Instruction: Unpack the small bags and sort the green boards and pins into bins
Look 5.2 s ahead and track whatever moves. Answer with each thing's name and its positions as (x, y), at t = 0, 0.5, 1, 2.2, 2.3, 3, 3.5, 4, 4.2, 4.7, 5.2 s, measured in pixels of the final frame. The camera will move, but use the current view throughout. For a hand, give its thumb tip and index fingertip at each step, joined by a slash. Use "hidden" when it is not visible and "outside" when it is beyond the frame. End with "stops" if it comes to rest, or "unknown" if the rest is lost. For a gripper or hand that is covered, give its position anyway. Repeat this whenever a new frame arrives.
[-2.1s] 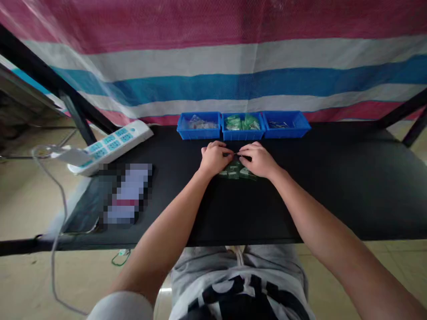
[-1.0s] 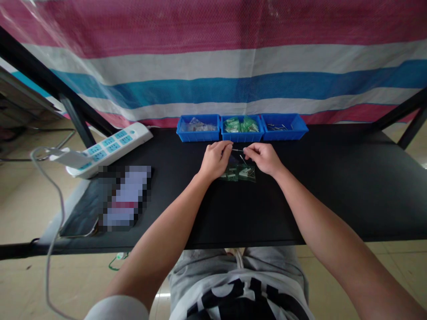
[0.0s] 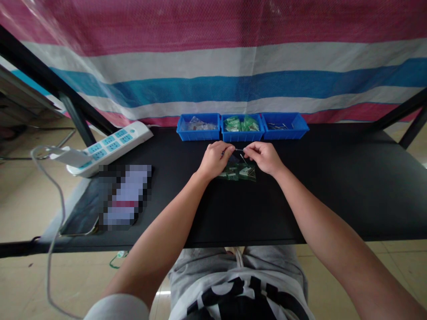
thin metal pin: (239, 149) (239, 150) (277, 125) hidden hidden hidden hidden hidden hidden hidden hidden
small clear plastic bag: hidden hidden hidden (229, 158) (229, 158) (231, 152) (241, 150) (242, 154) (243, 153) (207, 124) (196, 123)
left hand: (233, 148)/(234, 150) (233, 150)/(235, 150) (231, 152)/(232, 142) (217, 152)/(222, 147) (219, 153)/(222, 149) (229, 146)/(227, 147) (240, 157)/(239, 150) (235, 153)/(239, 155) (237, 155)/(240, 152) (219, 143)/(211, 125) (198, 138)/(188, 124)
right hand: (242, 149)/(244, 156) (241, 150)/(244, 157) (280, 126)/(280, 134) (243, 157)/(242, 158) (243, 157)/(243, 158) (237, 159)/(239, 155) (241, 155)/(243, 159) (247, 154)/(241, 147) (248, 156)/(239, 144) (244, 157)/(240, 142) (242, 162)/(237, 151)

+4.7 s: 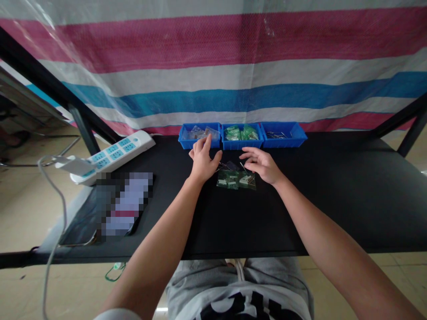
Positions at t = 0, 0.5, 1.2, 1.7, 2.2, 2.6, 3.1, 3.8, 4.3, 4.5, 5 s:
small clear plastic bag: (209, 134) (198, 133) (198, 133) (198, 133) (198, 133) (198, 133) (198, 133) (198, 133) hidden hidden hidden
bagged green circuit boards: (247, 181) (247, 181) (246, 176) (246, 171) (247, 168) (243, 161) (243, 159) (242, 157) (237, 147) (233, 144) (235, 134)
bagged green circuit boards: (229, 180) (229, 180) (230, 181) (232, 172) (234, 174) stops
left hand: (220, 152)/(212, 135) (200, 147)/(190, 133) (233, 171)/(233, 152) (237, 181)/(234, 164) (240, 171)/(239, 157) (238, 163)/(238, 159) (233, 160)/(239, 158) (235, 163)/(238, 157) (237, 161)/(235, 149) (234, 159)/(231, 144) (230, 140)/(230, 140)
right hand: (245, 165)/(241, 151) (242, 171)/(237, 160) (238, 188)/(239, 173) (240, 184)/(240, 168) (243, 161)/(248, 160) (246, 159)/(252, 156) (250, 159)/(245, 152) (245, 158)/(247, 155) (247, 157)/(249, 152) (249, 156)/(248, 153) (245, 161)/(242, 158)

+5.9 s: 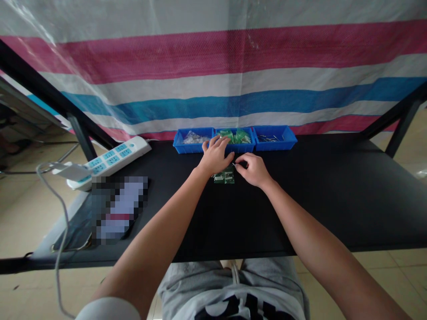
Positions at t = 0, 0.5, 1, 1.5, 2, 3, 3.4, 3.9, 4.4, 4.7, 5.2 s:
bagged green circuit boards: (224, 177) (224, 177) (223, 176) (227, 162) (230, 162) (230, 163) (230, 161) (235, 133) (245, 135) stops
left hand: (232, 153)/(232, 140) (213, 157)/(219, 154) (214, 161)/(219, 157) (227, 168)/(226, 159) (222, 162)/(227, 161) (222, 163)/(225, 163) (221, 161)/(223, 159) (234, 137)/(231, 129) (241, 139)/(243, 131) (241, 145)/(243, 137) (214, 155)/(216, 152)
right hand: (237, 165)/(235, 165) (230, 172)/(232, 169) (229, 181)/(233, 171) (233, 168)/(237, 162) (238, 162)/(234, 156) (241, 162)/(240, 156) (240, 162)/(237, 160) (236, 167)/(232, 166) (234, 171)/(231, 173) (234, 172)/(230, 173) (238, 167)/(234, 168)

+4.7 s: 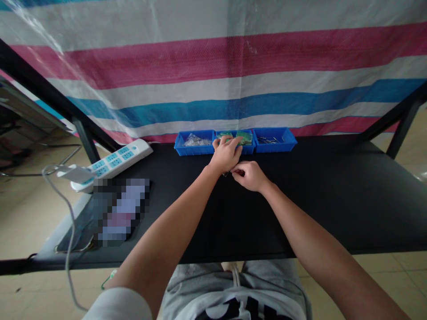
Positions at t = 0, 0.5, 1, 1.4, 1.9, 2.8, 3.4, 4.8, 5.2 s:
thin metal pin: hidden hidden hidden hidden (228, 171) (229, 165) (230, 166) (267, 142) hidden
left hand: (240, 147)/(243, 139) (214, 157)/(217, 154) (213, 165)/(218, 163) (216, 166)/(220, 165) (220, 171)/(223, 173) (223, 163)/(225, 169) (225, 166)/(228, 167) (223, 166)/(224, 164) (220, 169)/(223, 166)
right hand: (234, 173)/(231, 175) (238, 169)/(235, 170) (239, 168)/(236, 167) (239, 168)/(237, 170) (234, 170)/(233, 172) (233, 166)/(234, 169) (232, 166)/(236, 173) (271, 144)/(273, 146) (247, 162)/(248, 162)

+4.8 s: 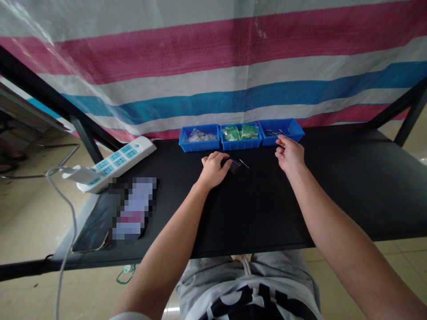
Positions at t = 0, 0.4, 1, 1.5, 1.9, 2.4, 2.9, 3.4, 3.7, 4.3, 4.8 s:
thin metal pin: (244, 164) (244, 164) (245, 159) (238, 165) (237, 162) (237, 159) (237, 161) (262, 138) (274, 135) hidden hidden
left hand: (229, 161)/(230, 158) (227, 163)/(229, 161) (228, 162)/(229, 160) (233, 159)/(229, 170) (232, 159)/(228, 168) (231, 156)/(228, 168) (231, 159)/(231, 163) (229, 159)/(230, 153) (229, 161)/(231, 156) (217, 162)/(228, 157) (215, 165)/(221, 161)
right hand: (278, 136)/(280, 138) (253, 155)/(254, 155) (249, 160)/(250, 164) (240, 165)/(240, 168) (240, 162)/(241, 166) (242, 160)/(241, 165) (240, 162)/(240, 169) (262, 140)/(262, 146) (272, 137)/(271, 141) (257, 147)/(256, 150) (244, 162)/(242, 163)

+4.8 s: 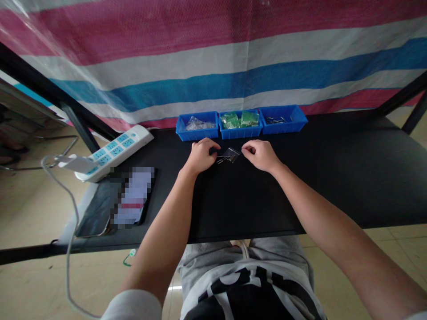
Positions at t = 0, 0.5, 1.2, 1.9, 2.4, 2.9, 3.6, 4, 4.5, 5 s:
thin metal pin: (221, 158) (221, 158) (234, 149) (237, 147) (240, 148) hidden hidden hidden hidden hidden
thin metal pin: (220, 162) (220, 162) hidden hidden hidden hidden hidden (221, 160) (224, 160) (237, 154)
left hand: (214, 154)/(220, 150) (218, 156)/(220, 157) (228, 151)/(230, 146) (230, 148)/(230, 150) (232, 151)/(233, 147) (229, 153)/(231, 146) (220, 150)/(226, 147) (222, 156)/(220, 157) (222, 161)/(221, 161) (230, 159)/(229, 158)

